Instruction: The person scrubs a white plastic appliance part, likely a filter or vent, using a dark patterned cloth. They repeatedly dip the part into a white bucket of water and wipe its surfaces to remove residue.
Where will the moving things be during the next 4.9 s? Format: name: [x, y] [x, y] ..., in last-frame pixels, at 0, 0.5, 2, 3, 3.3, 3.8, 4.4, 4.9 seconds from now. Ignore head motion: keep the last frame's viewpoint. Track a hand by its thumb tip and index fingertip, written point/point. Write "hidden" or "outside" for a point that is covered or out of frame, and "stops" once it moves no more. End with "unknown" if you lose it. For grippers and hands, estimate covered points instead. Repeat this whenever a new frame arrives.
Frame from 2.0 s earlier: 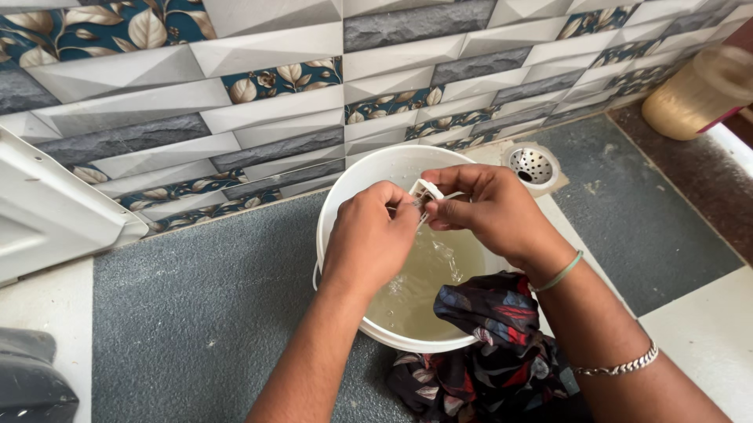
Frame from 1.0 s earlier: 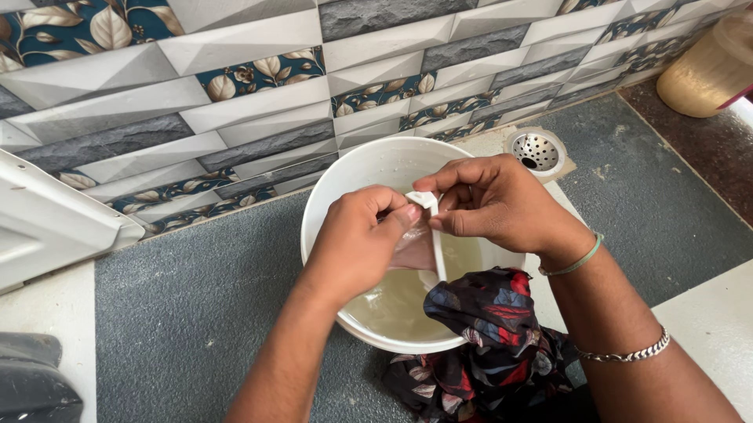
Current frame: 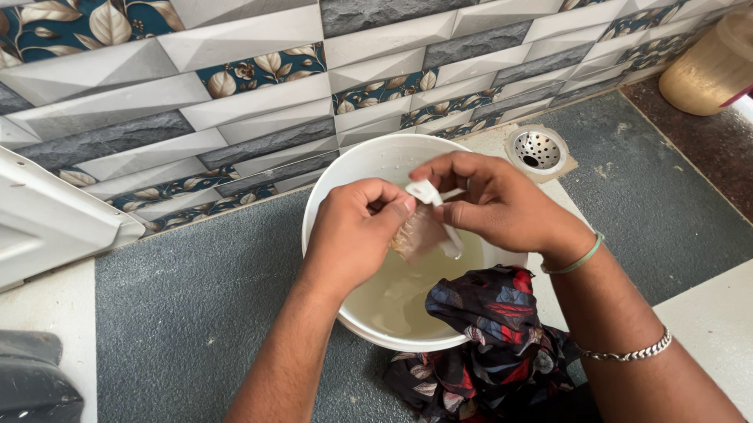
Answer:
white plastic lint filter with mesh bag: [427, 223] [437, 219] [440, 221] [419, 231] [423, 230] [430, 228] [440, 196] [443, 171]
left hand: [412, 201]/[410, 207] [406, 201]/[402, 207] [420, 216]/[414, 220] [369, 191]/[374, 152] [371, 182]/[354, 141] [373, 178]/[357, 145] [420, 191]/[415, 203] [434, 219]/[419, 201]
right hand: [439, 217]/[416, 177] [424, 231]/[415, 216] [421, 239]/[404, 189] [421, 248]/[425, 229] [414, 249]/[414, 238] [428, 245]/[422, 226] [416, 223]/[420, 178] [426, 199]/[429, 145]

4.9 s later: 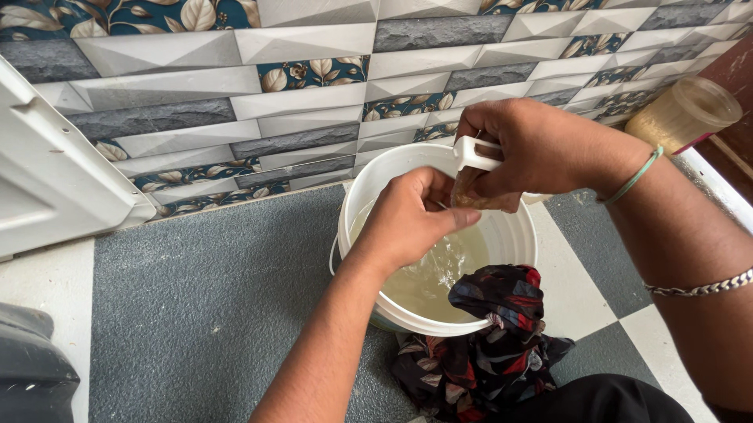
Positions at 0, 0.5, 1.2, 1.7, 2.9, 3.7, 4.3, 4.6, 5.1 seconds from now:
white plastic lint filter with mesh bag: [482, 176] [476, 186] [485, 189] [483, 199] [495, 186] [500, 185] [496, 180] [496, 179] [501, 172]
left hand: [469, 217]/[455, 201] [466, 215]/[456, 204] [463, 180]/[441, 179] [444, 189]/[443, 179] [456, 206]/[452, 202] [464, 215]/[452, 219] [445, 183]/[447, 187] [456, 197]/[446, 188] [417, 205]/[417, 187]
right hand: [467, 198]/[472, 153] [464, 207]/[464, 160] [459, 210]/[463, 172] [476, 208]/[472, 171] [515, 154]/[508, 151] [536, 147]/[505, 154] [540, 144]/[484, 151] [542, 142]/[488, 149] [553, 142]/[500, 139]

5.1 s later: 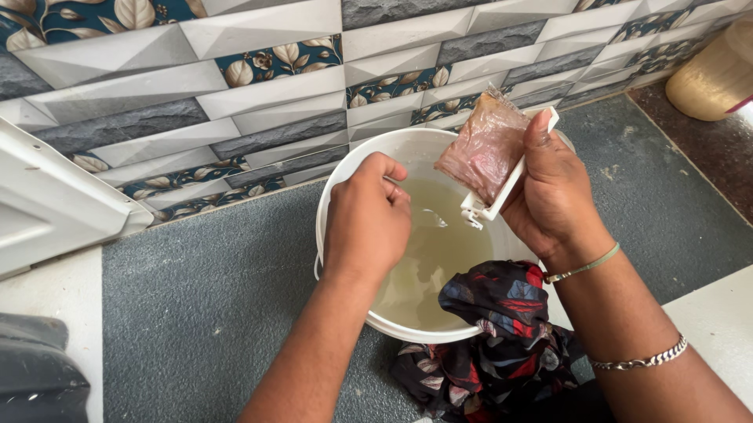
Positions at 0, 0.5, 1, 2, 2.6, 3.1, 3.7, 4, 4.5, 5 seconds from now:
left hand: [401, 198]/[399, 178] [437, 195]/[432, 195] [422, 198]/[424, 196] [379, 277]/[420, 249] [405, 206]/[422, 186] [440, 171]/[432, 146] [416, 177]/[418, 183] [378, 156]/[385, 176] [428, 188]/[423, 190] [390, 182]/[387, 192]
right hand: [548, 113]/[490, 114] [536, 117]/[496, 118] [538, 118]/[498, 117] [558, 108]/[519, 106] [560, 105]/[520, 103] [564, 106]/[516, 103] [538, 111]/[513, 114] [549, 109]/[518, 112] stops

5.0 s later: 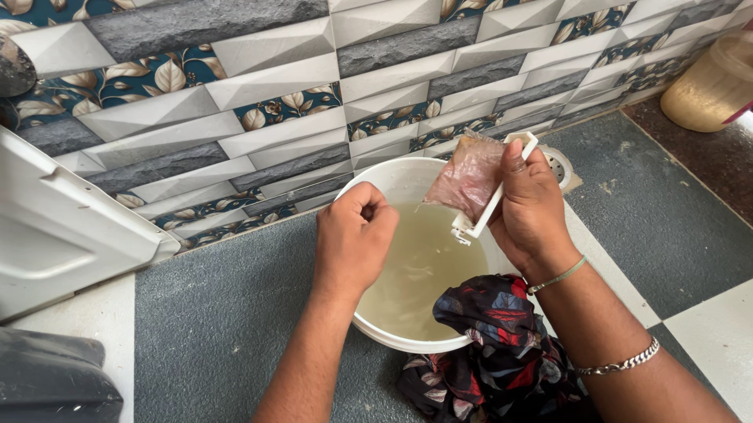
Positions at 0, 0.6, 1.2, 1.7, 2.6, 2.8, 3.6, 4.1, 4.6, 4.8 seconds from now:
white plastic lint filter with mesh bag: [475, 183] [477, 184] [479, 181] [443, 211] [447, 211] [447, 210] [461, 201] [428, 212] [411, 219] [420, 222]
left hand: [385, 209]/[383, 218] [418, 215]/[416, 210] [397, 205]/[395, 218] [409, 211]/[403, 217] [431, 212]/[420, 215] [411, 197]/[407, 205] [437, 242]/[424, 234] [397, 193]/[394, 196] [370, 176]/[374, 184] [379, 178]/[378, 181]
right hand: [520, 143]/[495, 143] [519, 142]/[493, 142] [520, 144]/[491, 138] [449, 195]/[448, 169] [450, 189]/[446, 175] [452, 187]/[452, 170] [475, 170]/[476, 156] [440, 199]/[441, 171] [448, 205]/[429, 188] [446, 213]/[428, 186]

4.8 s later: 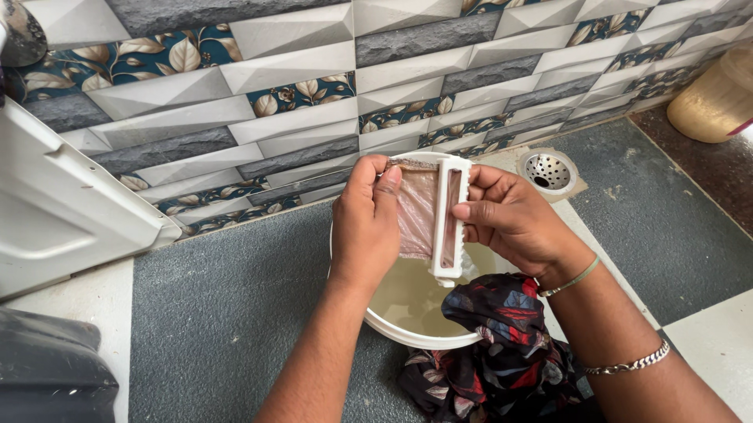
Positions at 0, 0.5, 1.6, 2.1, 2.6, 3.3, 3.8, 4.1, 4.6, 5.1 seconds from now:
white plastic lint filter with mesh bag: [433, 215] [436, 219] [434, 230] [435, 262] [428, 250] [447, 199] [449, 204] [449, 193] [442, 188] [445, 177]
left hand: [394, 168]/[392, 172] [400, 175]/[399, 186] [386, 168]/[371, 155] [366, 156]/[366, 150] [367, 152]/[367, 147] [426, 199]/[421, 197] [439, 216]/[424, 190] [412, 196]/[409, 191] [412, 182]/[398, 174] [430, 206]/[418, 168]
right hand: [461, 208]/[442, 179] [461, 212]/[434, 182] [428, 236]/[422, 207] [409, 255]/[408, 239] [409, 241]/[403, 222] [469, 197]/[455, 176] [465, 204]/[456, 197] [481, 188]/[472, 179] [475, 186]/[472, 185] [475, 179]/[464, 173]

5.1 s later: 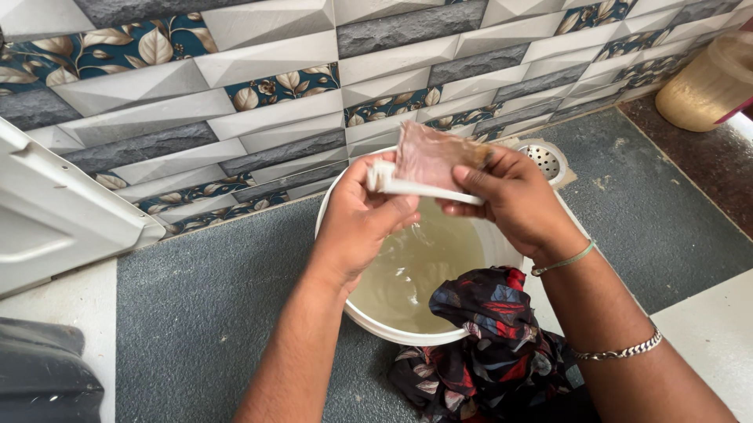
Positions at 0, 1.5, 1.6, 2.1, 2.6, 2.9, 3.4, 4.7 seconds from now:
white plastic lint filter with mesh bag: [431, 167] [413, 217] [416, 217] [426, 214] [421, 217] [419, 217] [433, 218] [422, 215]
left hand: [415, 196]/[404, 158] [415, 208]/[401, 180] [416, 208]/[404, 179] [424, 213]/[408, 175] [408, 204]/[403, 172] [414, 206]/[402, 176] [420, 215]/[410, 180] [413, 203]/[410, 167]
right hand: [462, 168]/[451, 163] [434, 217]/[428, 196] [432, 223]/[423, 194] [441, 216]/[426, 183] [439, 204]/[434, 192] [436, 219]/[432, 198] [451, 217]/[430, 185] [440, 208]/[438, 185]

